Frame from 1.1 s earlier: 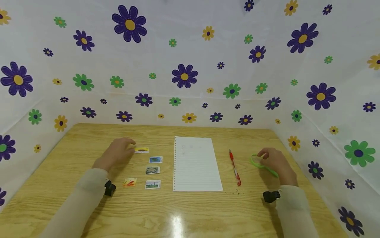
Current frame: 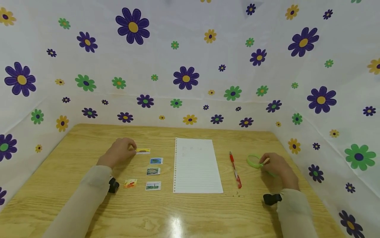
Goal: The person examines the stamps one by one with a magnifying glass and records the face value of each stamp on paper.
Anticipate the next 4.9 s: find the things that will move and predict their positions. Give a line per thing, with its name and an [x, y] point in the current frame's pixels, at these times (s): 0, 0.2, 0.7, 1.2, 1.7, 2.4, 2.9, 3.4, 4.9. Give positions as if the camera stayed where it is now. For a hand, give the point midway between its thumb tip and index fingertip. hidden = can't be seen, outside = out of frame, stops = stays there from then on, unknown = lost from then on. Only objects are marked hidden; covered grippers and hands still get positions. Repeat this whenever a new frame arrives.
green magnifying glass: [254, 161] [246, 158] [221, 149] [193, 143] [172, 145] [155, 147] [150, 150] [149, 151] [157, 146]
right hand: [261, 164] [253, 159] [229, 150] [201, 146] [181, 146] [166, 148] [161, 149] [159, 150] [167, 148]

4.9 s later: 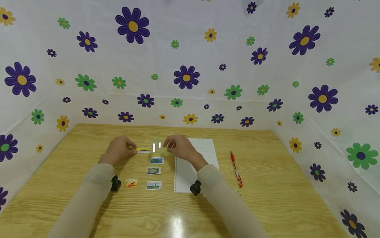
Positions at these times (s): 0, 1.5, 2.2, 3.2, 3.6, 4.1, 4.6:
green magnifying glass: [157, 145] [243, 155] [250, 161] hidden hidden hidden [251, 160]
red ballpoint pen: [236, 169] [236, 169] [236, 169] [235, 171] [231, 171] [226, 153] [217, 136]
left hand: [140, 149] [140, 149] [141, 146] [179, 165] stops
right hand: [168, 148] [249, 158] [256, 163] [231, 160] [231, 159] [225, 151] [213, 144]

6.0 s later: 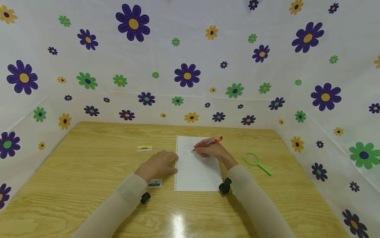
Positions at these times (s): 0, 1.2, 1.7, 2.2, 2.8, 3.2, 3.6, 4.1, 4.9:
red ballpoint pen: [207, 144] [208, 142] [207, 142] [208, 142] [209, 142] [209, 141] [209, 141] [209, 142] [223, 158]
right hand: [196, 148] [197, 149] [197, 149] [198, 148] [199, 148] [199, 148] [199, 148] [199, 148] [219, 148]

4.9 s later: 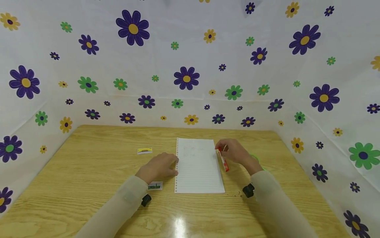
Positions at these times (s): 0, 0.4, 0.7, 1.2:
red ballpoint pen: [223, 160] [228, 162] [232, 166] [235, 166]
right hand: [219, 150] [227, 151] [230, 153] [233, 154]

